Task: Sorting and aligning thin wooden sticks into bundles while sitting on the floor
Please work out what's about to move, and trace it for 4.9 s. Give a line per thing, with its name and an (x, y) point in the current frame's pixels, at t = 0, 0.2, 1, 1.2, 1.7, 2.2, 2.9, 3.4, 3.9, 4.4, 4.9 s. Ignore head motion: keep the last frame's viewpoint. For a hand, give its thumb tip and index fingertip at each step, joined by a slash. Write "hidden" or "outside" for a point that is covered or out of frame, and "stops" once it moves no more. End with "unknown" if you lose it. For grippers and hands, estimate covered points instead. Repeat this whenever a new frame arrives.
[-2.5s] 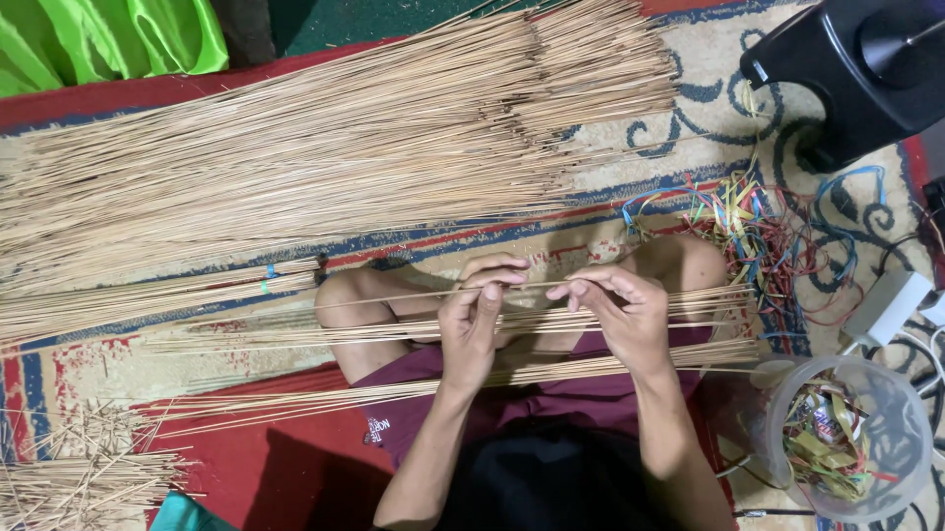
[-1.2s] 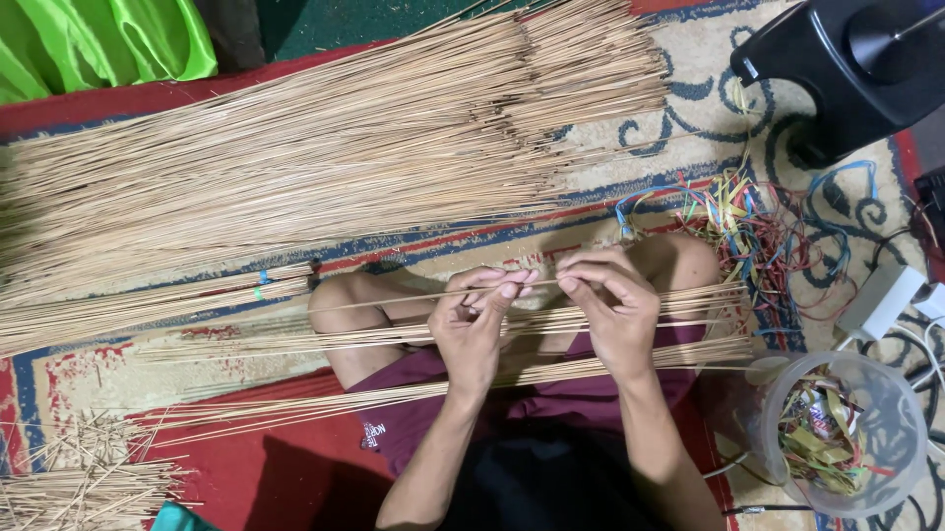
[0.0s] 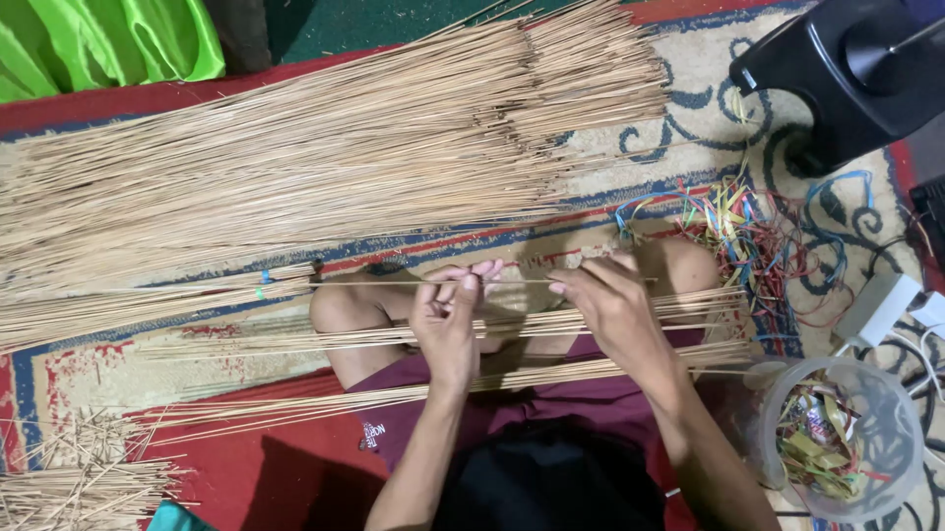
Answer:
thin wooden stick: (387, 285) (417, 286) (461, 319) hidden hidden hidden hidden hidden hidden hidden hidden
thin wooden stick: hidden hidden hidden hidden hidden hidden (453, 173) (553, 213) (582, 230) (554, 245) (583, 267)
left hand: (468, 275)/(460, 270) (325, 291)/(317, 278) (486, 341)/(476, 318) (488, 329)/(467, 340) (478, 335)/(473, 322) (464, 276)/(454, 259) (352, 165)/(372, 172) (431, 196)/(455, 204) (365, 239)/(404, 237) (427, 257)/(458, 255) (469, 279)/(493, 279)
right hand: (563, 284)/(553, 276) (641, 265)/(652, 283) (628, 299)/(655, 296) (594, 323)/(603, 279) (586, 322)/(589, 288) (523, 201)/(523, 192) (517, 173)/(509, 174) (648, 179)/(622, 179) (697, 206)/(696, 193) (596, 227)/(587, 237) (561, 257)/(551, 269)

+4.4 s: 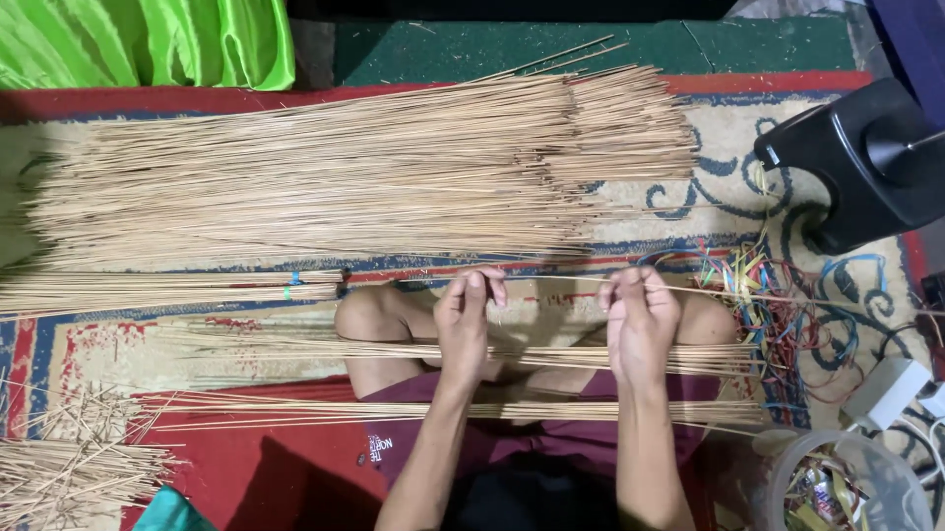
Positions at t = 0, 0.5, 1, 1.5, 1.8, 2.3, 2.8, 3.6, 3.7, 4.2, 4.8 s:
thin wooden stick: (591, 280) (622, 302) (634, 326) (630, 324) (627, 324) (608, 319) (618, 314) (624, 313) (629, 314) (623, 316) (613, 311)
left hand: (473, 273)/(502, 276) (514, 297)/(535, 301) (547, 323)/(558, 319) (539, 318)/(554, 320) (535, 316)/(548, 316) (519, 316)/(527, 319) (517, 309)/(523, 311) (524, 309)/(536, 314) (527, 314)/(535, 320) (520, 311)/(533, 315) (510, 304)/(531, 312)
right hand: (629, 270)/(621, 278) (601, 290)/(588, 301) (593, 322)/(577, 324) (592, 317)/(580, 324) (581, 321)/(572, 328) (574, 307)/(564, 328) (570, 303)/(566, 321) (571, 306)/(567, 319) (581, 308)/(571, 320) (570, 311)/(564, 322) (561, 307)/(556, 316)

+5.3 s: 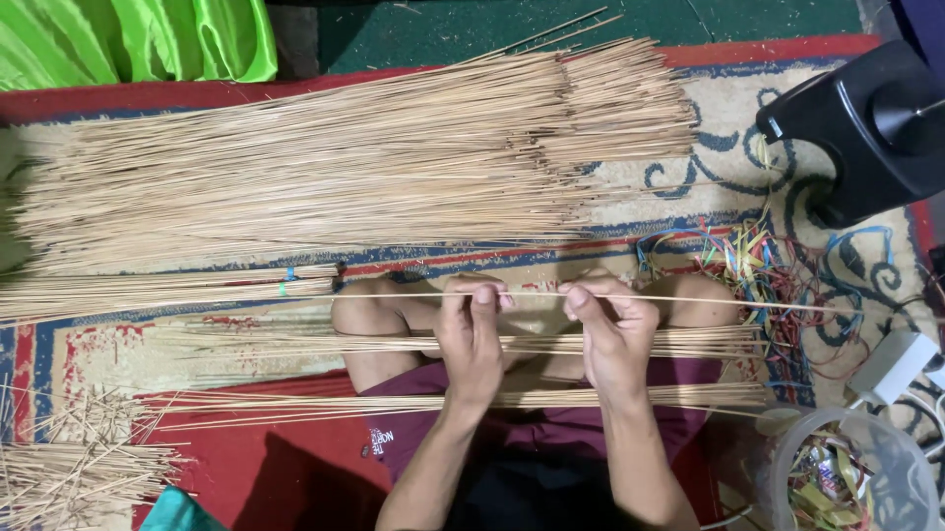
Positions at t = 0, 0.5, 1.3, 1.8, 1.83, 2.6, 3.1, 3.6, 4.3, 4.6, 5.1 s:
thin wooden stick: (561, 294) (547, 297) (546, 313) (523, 311) (523, 311) (507, 305) (529, 312) (526, 320) (517, 315) (517, 312) (530, 320)
left hand: (475, 285)/(498, 290) (478, 291)/(500, 297) (481, 309)/(504, 317) (468, 307)/(488, 316) (468, 307)/(489, 316) (474, 304)/(496, 309) (502, 307)/(517, 317) (508, 316)/(527, 319) (492, 313)/(512, 316) (491, 309)/(511, 310) (519, 320)/(537, 321)
right hand: (570, 290)/(562, 291) (558, 293)/(556, 294) (569, 299)/(565, 317) (552, 312)/(548, 314) (550, 311)/(548, 313) (572, 299)/(553, 304) (553, 308)/(544, 317) (586, 303)/(553, 313) (548, 323)/(537, 316) (537, 316)/(535, 313) (571, 293)/(554, 311)

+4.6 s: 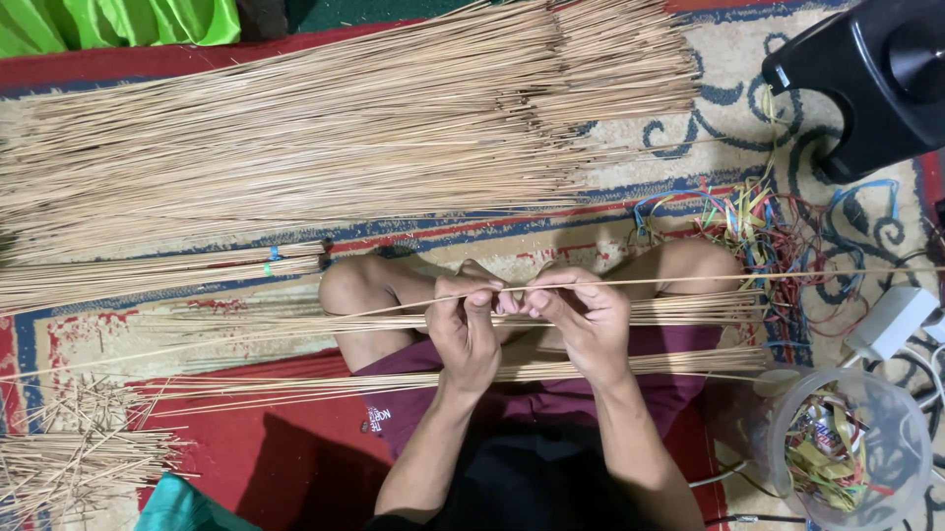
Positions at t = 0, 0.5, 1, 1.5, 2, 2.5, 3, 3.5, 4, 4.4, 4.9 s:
thin wooden stick: (509, 289) (523, 297) (504, 285) (534, 285) (524, 272) (537, 286) (522, 277) (498, 280) (497, 278) (481, 279) (485, 275)
left hand: (481, 288)/(503, 288) (510, 300)/(531, 298) (467, 280)/(490, 283) (510, 275)/(512, 280) (478, 266)/(487, 273) (500, 273)/(514, 286) (480, 272)/(501, 279) (488, 277)/(507, 279) (476, 274)/(490, 280) (472, 272)/(492, 278) (477, 270)/(494, 270)
right hand: (531, 292)/(528, 288) (566, 267)/(549, 286) (563, 289)/(547, 275) (550, 284)/(547, 284) (583, 263)/(561, 257) (558, 271)/(556, 300) (579, 271)/(571, 260) (569, 268)/(570, 247) (588, 266)/(579, 256) (591, 260)/(587, 244) (578, 261)/(576, 237)

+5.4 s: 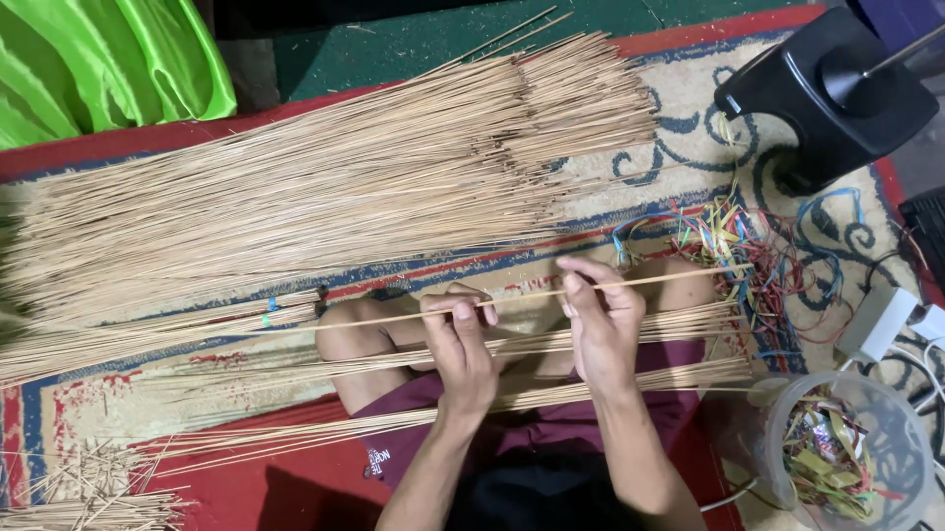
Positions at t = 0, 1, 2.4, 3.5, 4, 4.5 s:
thin wooden stick: (450, 310) (445, 313) (453, 305) (455, 289) (455, 304) (434, 297)
left hand: (458, 303)/(479, 301) (463, 304)/(482, 305) (479, 301)/(480, 294) (528, 317)/(524, 317) (480, 295)/(485, 280) (437, 287)/(451, 289)
right hand: (568, 278)/(559, 261) (550, 291)/(544, 307) (569, 287)/(557, 287) (579, 288)/(564, 284) (568, 291)/(562, 286) (572, 268)/(573, 245)

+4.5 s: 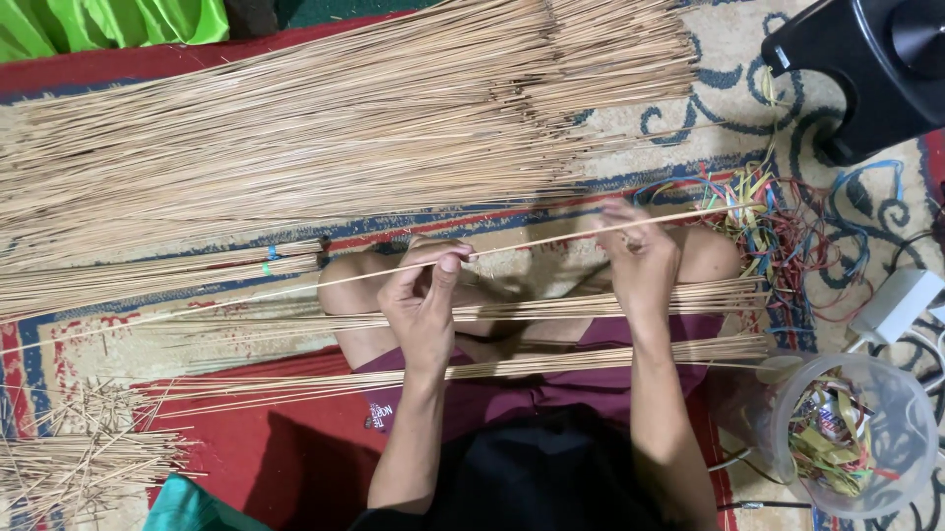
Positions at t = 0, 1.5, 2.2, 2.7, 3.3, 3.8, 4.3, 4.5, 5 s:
thin wooden stick: (450, 260) (451, 267) (439, 258) (409, 270) (389, 268) (389, 269) (391, 284) (394, 273) (382, 265)
left hand: (454, 249)/(468, 252) (492, 253)/(497, 258) (488, 254)/(479, 244) (503, 258)/(499, 248) (489, 253)/(490, 249) (487, 255)/(491, 253) (525, 267)/(530, 272) (508, 258)/(516, 260) (493, 260)/(499, 260)
right hand: (595, 234)/(600, 209) (587, 248)/(568, 251) (606, 242)/(590, 239) (591, 253)/(576, 253) (606, 273)/(581, 233) (585, 272)/(596, 230) (637, 247)/(601, 291) (705, 263)/(604, 297) (570, 289)/(574, 266)

